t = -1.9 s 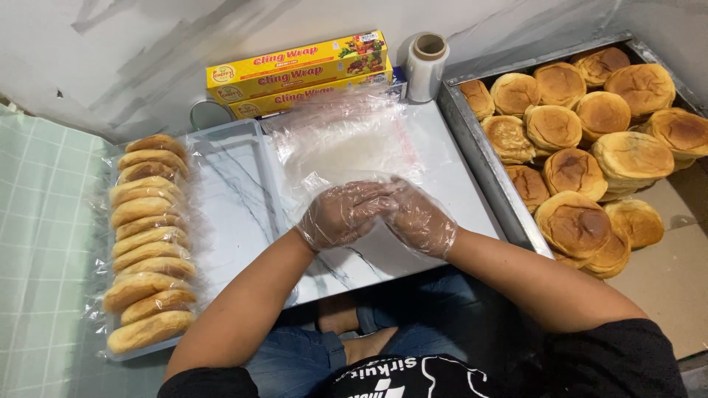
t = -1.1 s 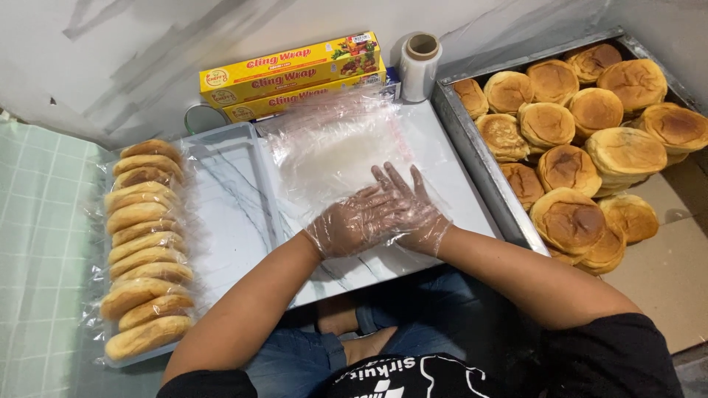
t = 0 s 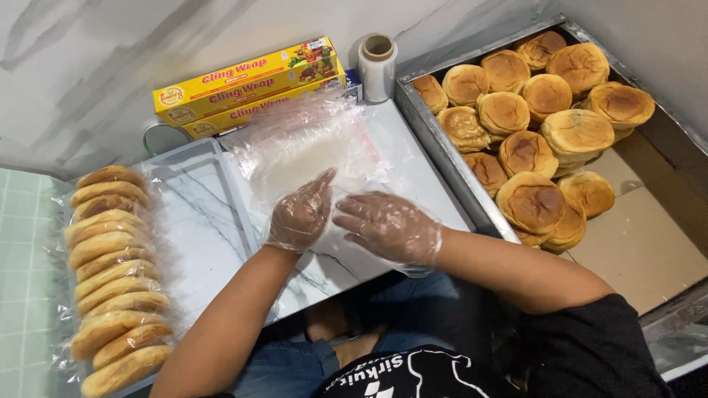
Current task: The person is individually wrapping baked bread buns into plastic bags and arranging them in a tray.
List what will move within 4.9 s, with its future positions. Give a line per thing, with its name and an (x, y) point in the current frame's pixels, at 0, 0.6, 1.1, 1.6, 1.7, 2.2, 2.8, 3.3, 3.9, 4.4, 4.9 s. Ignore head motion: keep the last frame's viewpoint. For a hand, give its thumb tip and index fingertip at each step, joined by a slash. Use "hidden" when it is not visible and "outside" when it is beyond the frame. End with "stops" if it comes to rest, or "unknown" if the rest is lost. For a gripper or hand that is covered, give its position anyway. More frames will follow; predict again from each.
round golden bun: (587, 193) (587, 193) (583, 193) (636, 120) (593, 116) (335, 239) (343, 182) (346, 170) (354, 181) (351, 195) (340, 195)
clear plastic bag: (348, 205) (343, 214) (342, 215) (342, 215) (343, 216) (334, 190) (345, 188) (349, 179) (355, 191) (352, 202) (343, 203)
left hand: (329, 194)/(328, 180) (322, 190)/(322, 175) (323, 191)/(323, 176) (330, 195)/(329, 179) (329, 195)/(330, 177) (296, 185)/(300, 163) (348, 213)/(357, 188) (354, 248)/(353, 219) (316, 191)/(317, 169) (311, 183)/(323, 178) (335, 202)/(337, 189)
right hand: (351, 229)/(334, 210) (614, 175)/(618, 196) (616, 176)/(637, 181) (628, 113)/(634, 104) (599, 131)/(615, 103) (357, 228)/(346, 218) (358, 199)/(351, 177) (373, 163)/(365, 163) (375, 182)/(363, 159) (372, 194)/(357, 168) (369, 198)/(362, 174)

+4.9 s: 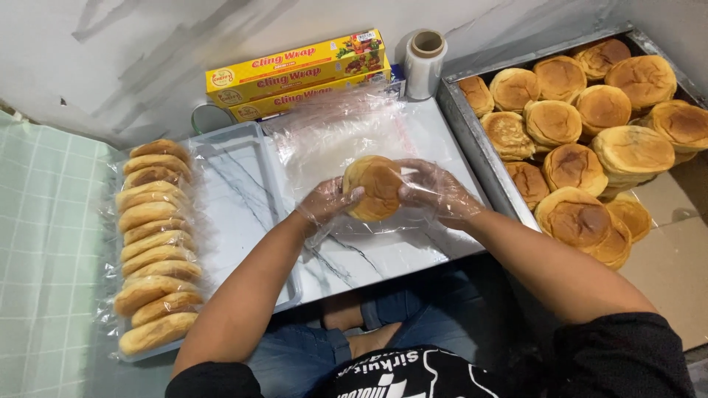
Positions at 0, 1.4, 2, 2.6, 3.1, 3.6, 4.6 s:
round golden bun: (373, 188) (360, 180) (381, 202) (386, 184) (384, 183) (386, 193) (383, 184)
clear plastic bag: (373, 197) (360, 184) (379, 201) (383, 182) stops
left hand: (365, 195)/(368, 182) (366, 182)/(366, 171) (352, 168)/(355, 164) (352, 171)/(355, 170) (359, 180)/(355, 178) (361, 183)/(357, 194) (350, 174)/(349, 185)
right hand: (400, 194)/(395, 170) (371, 207)/(367, 173) (404, 176)/(392, 179) (410, 161)/(405, 158) (404, 169)/(407, 177) (412, 164)/(417, 180) (414, 164)/(416, 149)

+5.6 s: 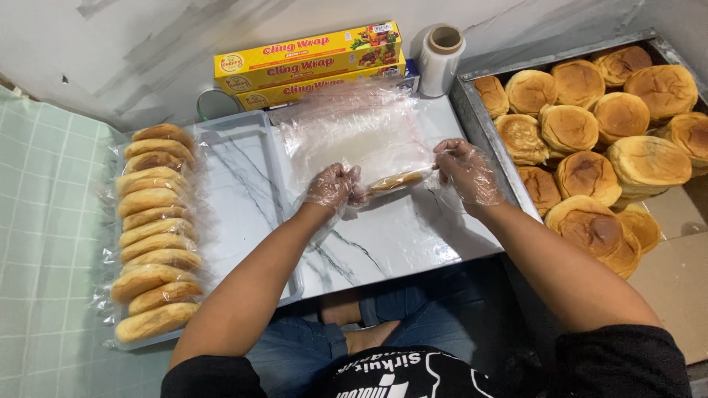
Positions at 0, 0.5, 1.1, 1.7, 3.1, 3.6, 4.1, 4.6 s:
round golden bun: (395, 181) (379, 193) (398, 183) (378, 192) (381, 225) (311, 123) (230, 127) (238, 143)
clear plastic bag: (395, 181) (379, 193) (398, 185) (378, 192) (381, 225) (313, 117) (236, 124) (239, 142)
left hand: (368, 170)/(359, 183) (367, 186)/(361, 195) (344, 152)/(337, 139) (385, 196)/(382, 189) (379, 231)/(376, 220) (314, 138)/(297, 139) (229, 137)/(216, 131) (241, 146)/(231, 128)
right hand: (439, 157)/(434, 150) (395, 211)/(384, 182) (401, 187)/(401, 168) (387, 192)/(381, 179) (403, 182)/(401, 169) (439, 143)/(439, 140) (427, 155)/(427, 152) (426, 151)/(426, 152)

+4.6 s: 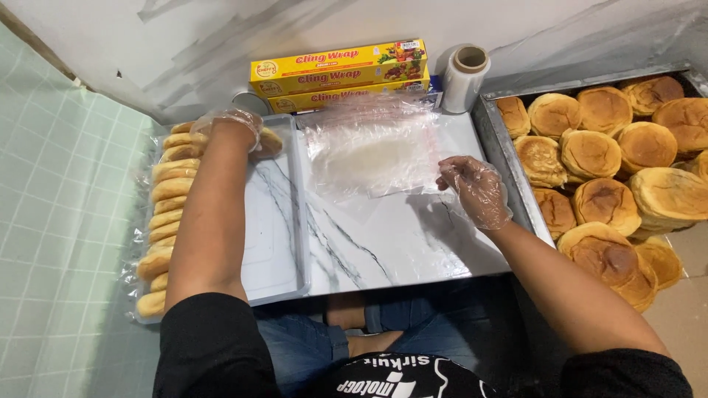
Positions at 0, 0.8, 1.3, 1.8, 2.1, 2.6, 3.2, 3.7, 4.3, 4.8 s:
clear plastic bag: hidden hidden hidden hidden (379, 161) (376, 184) (396, 184) (399, 189) (390, 182) (393, 213)
left hand: (264, 145)/(257, 127) (268, 137)/(264, 126) (340, 163)/(335, 138) (356, 182)/(353, 172) (354, 160)/(348, 161) (382, 189)/(381, 182) (381, 190)/(378, 184) (375, 187)/(374, 183) (373, 172)/(352, 138) (401, 202)/(396, 192)
right hand: (439, 164)/(439, 165) (431, 174)/(431, 171) (428, 174)/(429, 172) (427, 174)/(426, 172) (426, 175)/(424, 170) (430, 187)/(429, 148) (437, 173)/(435, 149) (429, 181)/(436, 164) (426, 185)/(431, 159) (407, 205)/(403, 186)

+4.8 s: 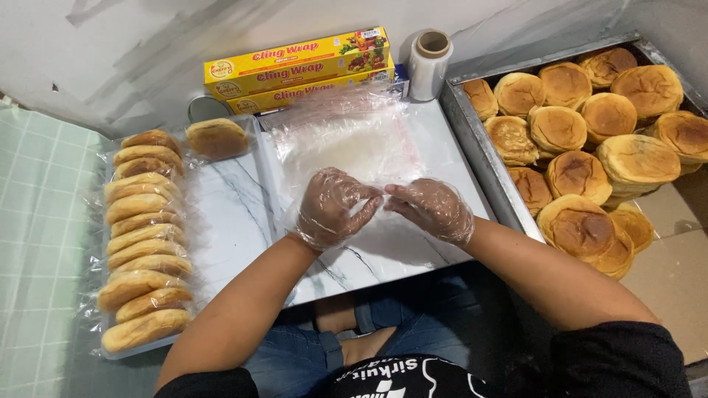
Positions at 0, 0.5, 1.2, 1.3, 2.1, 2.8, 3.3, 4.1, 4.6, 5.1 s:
round golden bun: (683, 134) (683, 134) (683, 134) (683, 134) (683, 134) (683, 134) (694, 135) outside (460, 210) (383, 192)
clear plastic bag: (374, 210) (370, 211) (359, 207) (359, 207) (362, 195) (367, 191) (365, 190) (364, 191) (363, 190) (355, 189)
left hand: (381, 198)/(374, 188) (363, 184)/(364, 184) (400, 227)/(399, 221) (409, 237)/(408, 227) (356, 185)/(371, 166) (349, 182)/(362, 162) (348, 180)/(359, 160) (349, 181)/(359, 161) (350, 180)/(357, 160) (354, 185)/(364, 167)
right hand: (387, 200)/(381, 180) (375, 219)/(382, 194) (377, 231)/(357, 207) (373, 231)/(359, 194) (375, 222)/(359, 202) outside (686, 139)/(695, 155) outside (470, 222)/(448, 160) (397, 212)/(377, 203)

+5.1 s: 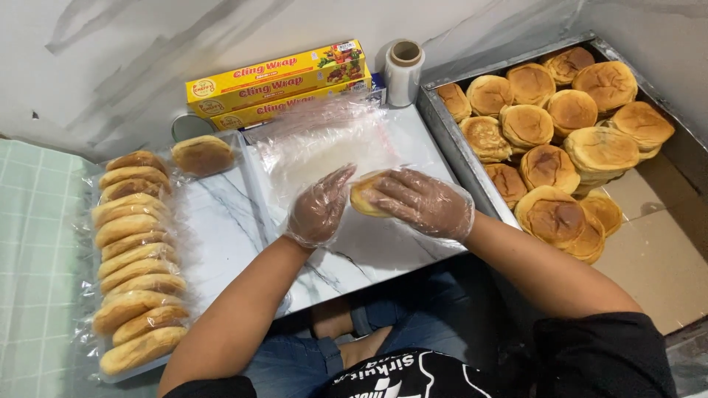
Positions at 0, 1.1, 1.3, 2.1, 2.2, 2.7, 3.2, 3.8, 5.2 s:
round golden bun: (376, 192) (368, 170) (371, 161) (358, 185) (356, 189) (325, 169) (343, 182) (370, 203) (363, 174)
clear plastic bag: (347, 192) (365, 180) (368, 169) (361, 192) (360, 195) (329, 170) (345, 183) (369, 203) (365, 183)
left hand: (346, 189)/(355, 171) (375, 219)/(390, 202) (378, 249)/(396, 219) (346, 184)/(343, 165) (352, 190)/(350, 169) (329, 175)/(323, 161) (348, 190)/(342, 171) (341, 177)/(340, 167) (354, 202)/(350, 197)
right hand: (390, 211)/(370, 204) (392, 185)/(397, 184) (393, 173)/(397, 169) (392, 200)/(381, 162) (387, 205)/(381, 167) (402, 173)/(408, 149) (378, 201)/(355, 193) (387, 179)/(374, 172) (389, 189)/(388, 178)

